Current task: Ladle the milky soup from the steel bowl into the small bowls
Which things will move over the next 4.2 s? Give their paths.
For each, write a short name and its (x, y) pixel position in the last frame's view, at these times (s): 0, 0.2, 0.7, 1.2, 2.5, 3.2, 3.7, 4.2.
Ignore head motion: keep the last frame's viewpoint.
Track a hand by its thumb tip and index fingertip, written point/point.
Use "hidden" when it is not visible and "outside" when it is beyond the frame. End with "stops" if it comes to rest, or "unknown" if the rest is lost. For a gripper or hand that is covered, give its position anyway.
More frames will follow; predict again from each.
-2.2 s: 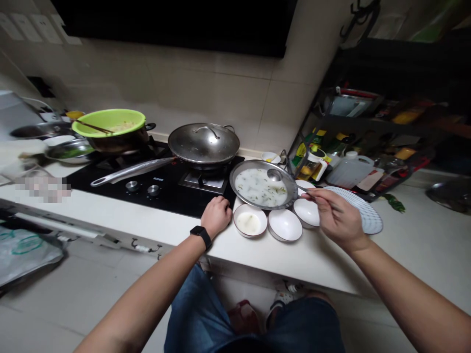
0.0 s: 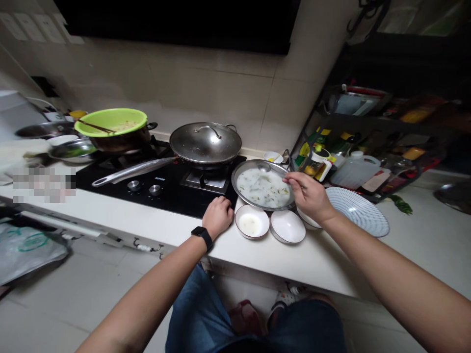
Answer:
steel ladle: (277, 174) (275, 183) (280, 228) (283, 223) (295, 195) (282, 228) (299, 200) (278, 176)
right hand: (286, 182)/(283, 179) (283, 199)/(277, 197) (304, 244)/(291, 241) (305, 207)/(305, 214) (327, 203)/(315, 197) (307, 219)/(301, 223) (330, 189)/(332, 193) (288, 200)/(279, 196)

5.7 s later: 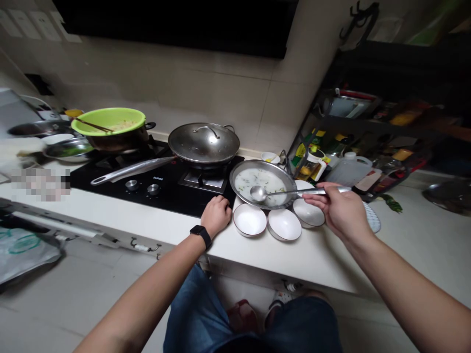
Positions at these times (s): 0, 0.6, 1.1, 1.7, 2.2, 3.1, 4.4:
steel ladle: (293, 192) (284, 182) (280, 224) (280, 221) (294, 180) (269, 222) (282, 173)
right hand: (319, 179)/(319, 185) (294, 202)/(286, 198) (309, 232)/(296, 230) (305, 208)/(308, 214) (315, 179)/(310, 180) (294, 240)/(280, 236) (296, 195)/(289, 190)

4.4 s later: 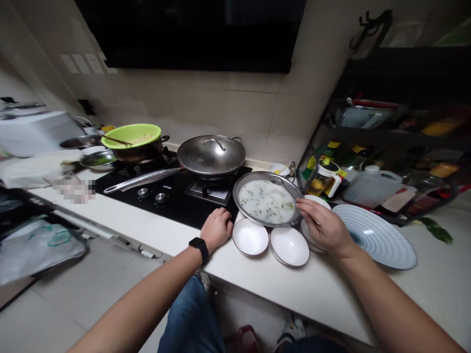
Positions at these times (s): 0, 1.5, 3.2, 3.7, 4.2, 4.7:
steel ladle: (287, 188) (298, 203) hidden (273, 207) hidden hidden
left hand: (229, 220)/(232, 221) (228, 220)/(231, 221) (227, 220)/(230, 222) (229, 207)/(235, 207) (280, 197)/(275, 198) (286, 195)/(278, 196)
right hand: (302, 214)/(294, 207) (323, 191)/(322, 193) unknown

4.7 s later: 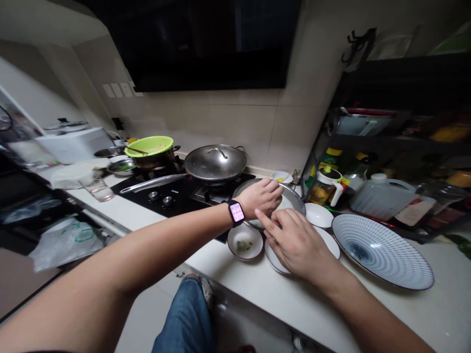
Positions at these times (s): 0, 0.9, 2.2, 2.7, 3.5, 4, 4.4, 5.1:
steel ladle: hidden (289, 217) (271, 248) (270, 248) (272, 237) (290, 211) (297, 216) (288, 226)
left hand: (278, 200)/(272, 201) (223, 230)/(221, 234) (224, 229)/(220, 233) unknown
right hand: (267, 230)/(254, 211) (307, 203)/(305, 209) (296, 250)/(285, 251) (279, 249)/(274, 248) (299, 240)/(288, 241) (308, 207)/(305, 210) (321, 204)/(322, 210) (315, 208)/(319, 215)

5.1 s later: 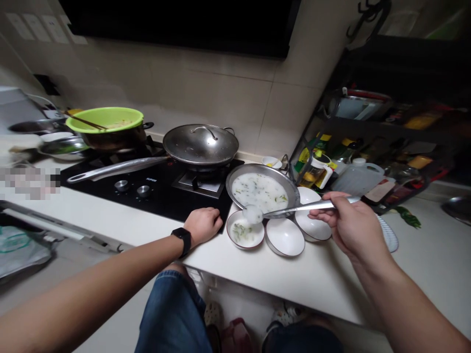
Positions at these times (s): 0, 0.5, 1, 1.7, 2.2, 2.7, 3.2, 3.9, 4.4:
steel ladle: (293, 210) (280, 228) (294, 235) (288, 202) (297, 196) (287, 219) (286, 225) (295, 202) (297, 205)
right hand: (324, 189)/(325, 197) (309, 221)/(296, 227) (303, 233)/(289, 237) (313, 189)/(306, 195) (324, 182)/(326, 187) (318, 199)/(315, 207) (327, 260)/(311, 254) (321, 188)/(322, 194) (329, 190)/(332, 194)

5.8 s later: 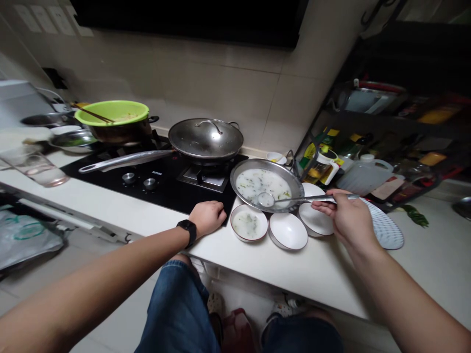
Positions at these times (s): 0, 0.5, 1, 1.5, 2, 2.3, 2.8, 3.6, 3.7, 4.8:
steel ladle: (300, 199) (297, 207) (297, 225) (291, 198) (297, 195) (295, 208) (292, 227) (295, 196) (296, 195) (305, 205)
right hand: (329, 188)/(330, 191) (330, 187)/(329, 196) (332, 241)/(318, 237) (313, 189)/(308, 193) (325, 181)/(327, 187) (326, 188)/(327, 196) (327, 254)/(313, 249) (322, 183)/(324, 189) (325, 182)/(327, 187) (330, 215)/(321, 212)

